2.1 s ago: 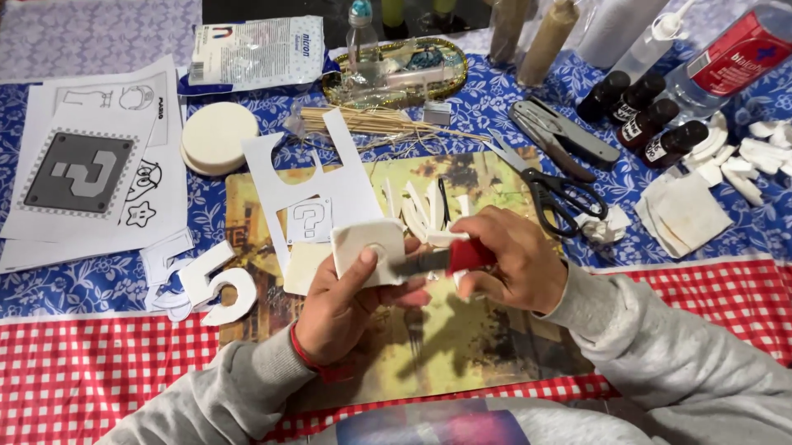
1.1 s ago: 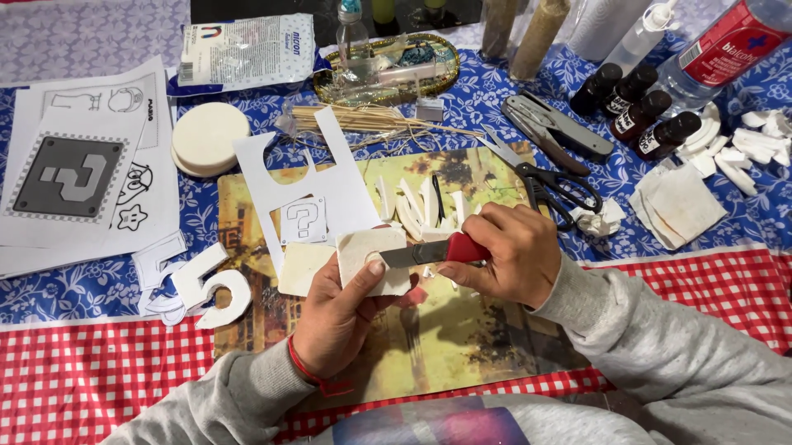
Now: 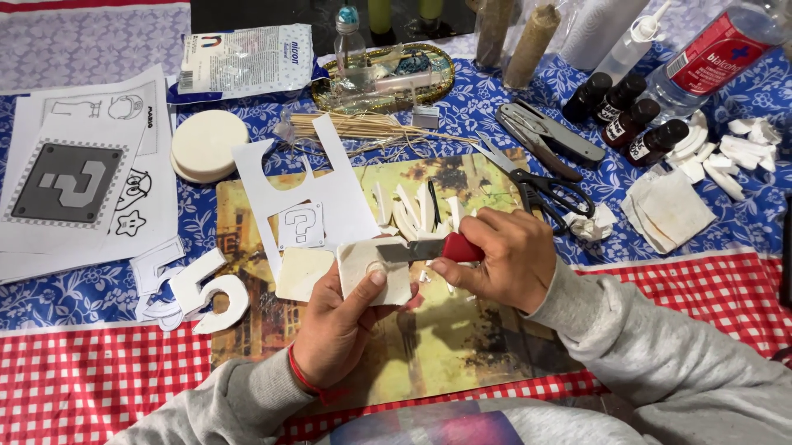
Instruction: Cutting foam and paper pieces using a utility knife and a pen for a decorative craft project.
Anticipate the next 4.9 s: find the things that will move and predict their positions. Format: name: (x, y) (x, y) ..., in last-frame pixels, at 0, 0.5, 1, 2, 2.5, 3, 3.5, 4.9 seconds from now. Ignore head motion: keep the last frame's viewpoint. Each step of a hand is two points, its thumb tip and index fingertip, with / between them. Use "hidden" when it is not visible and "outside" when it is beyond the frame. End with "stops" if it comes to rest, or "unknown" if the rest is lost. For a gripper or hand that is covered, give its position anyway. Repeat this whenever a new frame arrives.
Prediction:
white foam square with circular mark: (374, 271) (373, 272) (387, 281) (387, 290) stops
left hand: (376, 273)/(390, 248) (378, 275)/(389, 251) (388, 283)/(398, 259) (397, 292)/(399, 263) (402, 297)/(404, 268) stops
right hand: (432, 270)/(477, 248) (438, 257)/(483, 240) (428, 282)/(454, 241) (438, 290)/(479, 252) (438, 278)/(476, 254) (433, 274)/(477, 253) stops

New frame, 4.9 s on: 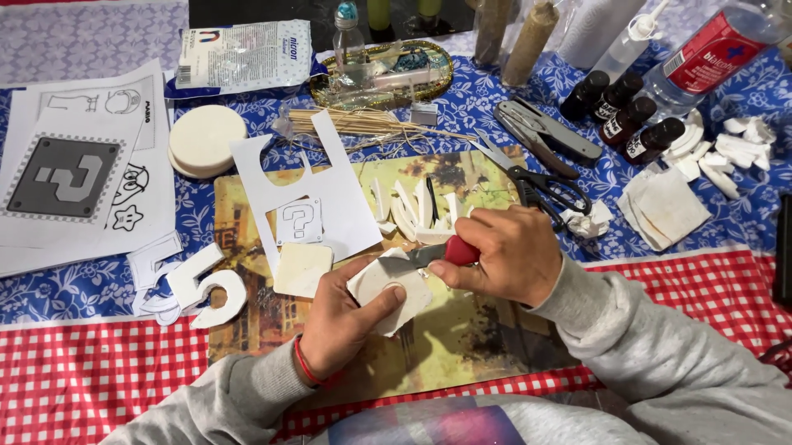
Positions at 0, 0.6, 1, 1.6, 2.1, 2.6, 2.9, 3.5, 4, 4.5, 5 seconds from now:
red utility knife: (460, 251) (470, 238) (463, 254) (472, 248) (468, 258) (472, 250) (470, 251) (470, 251) (466, 250) (467, 248) (469, 243)
white foam square with circular mark: (390, 290) (393, 296) (399, 298) (378, 264) (375, 264) (375, 265) (376, 266) (384, 272) (390, 277) stops
left hand: (400, 291)/(406, 265) (403, 296)/(405, 269) (409, 304)/(404, 269) (380, 273)/(380, 244) (378, 275)/(374, 240) (377, 276)/(375, 242) (379, 276)/(377, 242) (389, 282)/(390, 251) (393, 289)/(393, 250) stops
right hand: (430, 270)/(478, 248) (438, 258)/(485, 236) (422, 291)/(423, 252) (452, 276)/(481, 253) (445, 282)/(480, 253) (445, 273)/(485, 244) (444, 273)/(483, 241) (444, 270)/(483, 250) (442, 270)/(482, 249) (442, 267)/(482, 246) (442, 262)/(484, 242)

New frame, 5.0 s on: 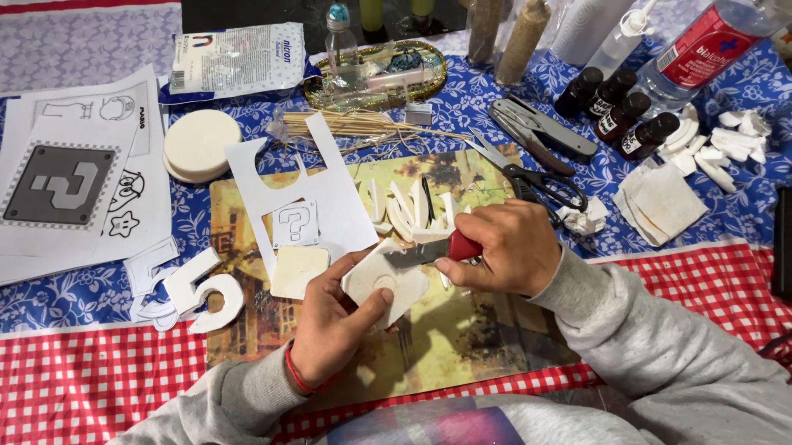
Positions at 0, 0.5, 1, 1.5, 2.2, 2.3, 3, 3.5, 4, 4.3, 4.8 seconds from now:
red utility knife: (463, 245) (462, 243) (460, 246) (457, 248) (489, 218) (492, 219) (450, 249) (450, 281) (466, 252) stops
white foam square with circular mark: (385, 283) (387, 284) (389, 287) (387, 286) (387, 285) (387, 286) (397, 290) (374, 267) (382, 288) (386, 291) (388, 295)
left hand: (388, 293)/(388, 254) (391, 295)/(391, 254) (393, 297)/(393, 258) (391, 296)/(392, 261) (390, 295)/(389, 257) (391, 297)/(388, 258) (403, 301)/(399, 271) (378, 277)/(381, 248) (390, 296)/(391, 260) (392, 298)/(393, 264) (395, 300)/(398, 266)
right hand: (437, 265)/(478, 243) (435, 264)/(478, 241) (435, 270)/(476, 241) (433, 271)/(477, 247) (458, 233)/(504, 223) (465, 237)/(512, 227) (415, 265)/(421, 258) (430, 321)/(435, 296) (433, 277)/(478, 252) (431, 281)/(478, 255) (428, 281)/(477, 257)

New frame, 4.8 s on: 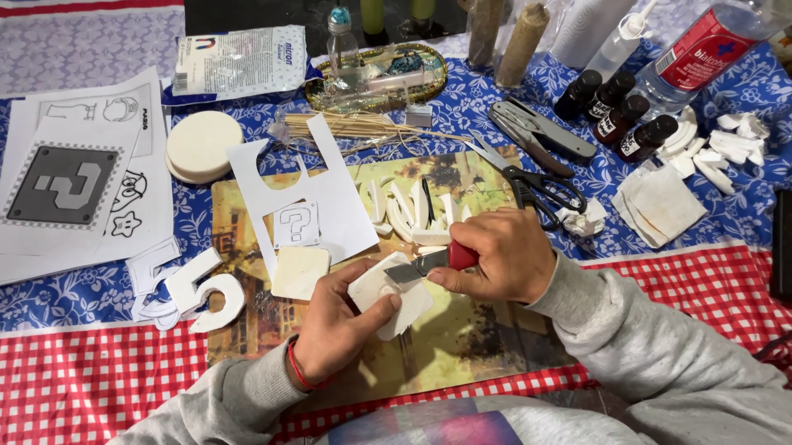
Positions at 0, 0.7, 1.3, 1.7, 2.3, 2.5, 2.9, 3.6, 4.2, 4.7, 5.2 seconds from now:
red utility knife: (462, 255) (462, 251) (460, 250) (464, 238) (460, 262) (485, 236) (484, 245) (479, 227) (466, 228) (464, 292) (466, 284)
white foam square with circular mark: (390, 294) (391, 294) (392, 295) (397, 298) (399, 287) (390, 286) (392, 277) (408, 242) (394, 272) (393, 280) (393, 283)
left hand: (396, 299)/(399, 266) (397, 298)/(400, 266) (398, 299)/(401, 268) (400, 302)/(402, 280) (400, 308)/(403, 279) (397, 306)/(400, 271) (393, 300)/(394, 266) (416, 322)/(376, 225) (408, 277)/(396, 238) (394, 269)/(397, 248) (393, 272)/(403, 249)
right hand: (429, 281)/(478, 257) (431, 275)/(482, 256) (428, 274)/(475, 255) (430, 257)/(478, 243) (418, 279)/(417, 257) (454, 234)/(452, 228) (445, 242)/(441, 237) (438, 261)/(428, 233) (432, 266)/(423, 225) (443, 320)/(462, 276) (456, 311)/(470, 277)

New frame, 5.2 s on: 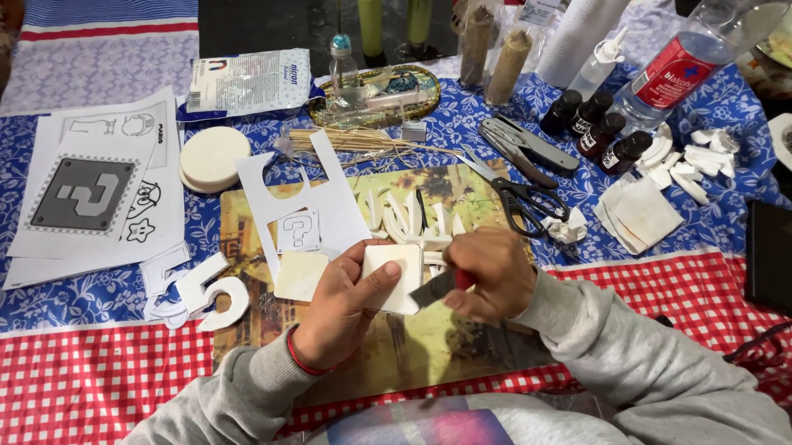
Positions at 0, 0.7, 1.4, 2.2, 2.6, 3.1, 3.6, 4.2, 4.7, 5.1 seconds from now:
red utility knife: (460, 277) (465, 260) (494, 216) (483, 214) (486, 214) (482, 215) (483, 216) (456, 246) (520, 206) (512, 218)
white foam square with circular mark: (391, 277) (392, 278) (369, 249) (302, 267) (296, 260) (212, 228) (205, 228) stops
cream foam square: (299, 276) (299, 276) (307, 281) (316, 286) (300, 272) (215, 238) (207, 244) stops
white paper sheet with cutouts: (308, 200) (308, 200) (308, 200) (308, 200) (308, 200) (308, 200) (321, 204) (306, 209) (293, 217) (293, 217)
small question mark paper cutout: (298, 231) (298, 231) (298, 231) (298, 231) (298, 231) (298, 231) (306, 226) (290, 235) (274, 240) (274, 240)
left hand: (391, 265)/(401, 246) (392, 265)/(406, 247) (360, 253)/(344, 235) (305, 269)/(279, 225) (319, 270)/(266, 218) (235, 235)/(169, 200) (310, 231)/(264, 206) (306, 249)/(295, 229) (463, 367)/(479, 311) (461, 390)/(480, 328)
right hand: (450, 302)/(465, 272) (448, 277)/(464, 257) (458, 220)/(470, 215) (453, 220)/(471, 216) (454, 220)/(473, 214) (451, 222)/(474, 219) (452, 224)/(471, 220) (447, 260)/(441, 234) (509, 216)/(527, 194) (506, 219)/(500, 194)

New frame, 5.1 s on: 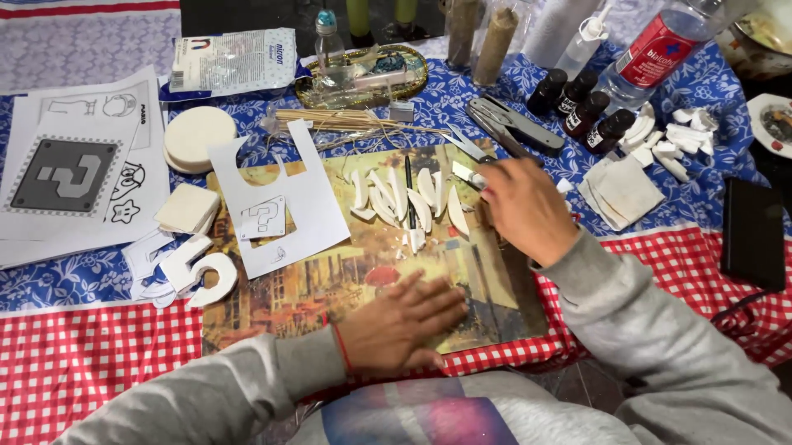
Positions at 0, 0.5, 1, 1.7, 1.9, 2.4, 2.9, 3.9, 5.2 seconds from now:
red utility knife: (490, 188) (501, 193) (512, 198) stops
black pen: (410, 198) (408, 199) (430, 159) (412, 263) stops
bunch of white foam offcuts: (408, 203) (408, 203) (408, 203) (394, 210) (382, 216) (377, 195) (369, 198) (632, 105) (692, 151)
left hand: (443, 357)/(461, 299) (435, 339)/(437, 268) (424, 296)/(421, 240) (371, 164)/(348, 160) (378, 164)/(358, 173) (360, 149)/(378, 178) (357, 154)/(354, 166) (357, 150)/(370, 143) (383, 238)/(353, 197)
right hand: (486, 192)/(480, 168) (418, 174)/(420, 176) (475, 135)/(480, 118) (391, 196)/(447, 148) (378, 195)/(413, 151) (364, 207)/(377, 170) (372, 214)/(376, 191) (596, 132)/(612, 109) (441, 203)/(439, 175)

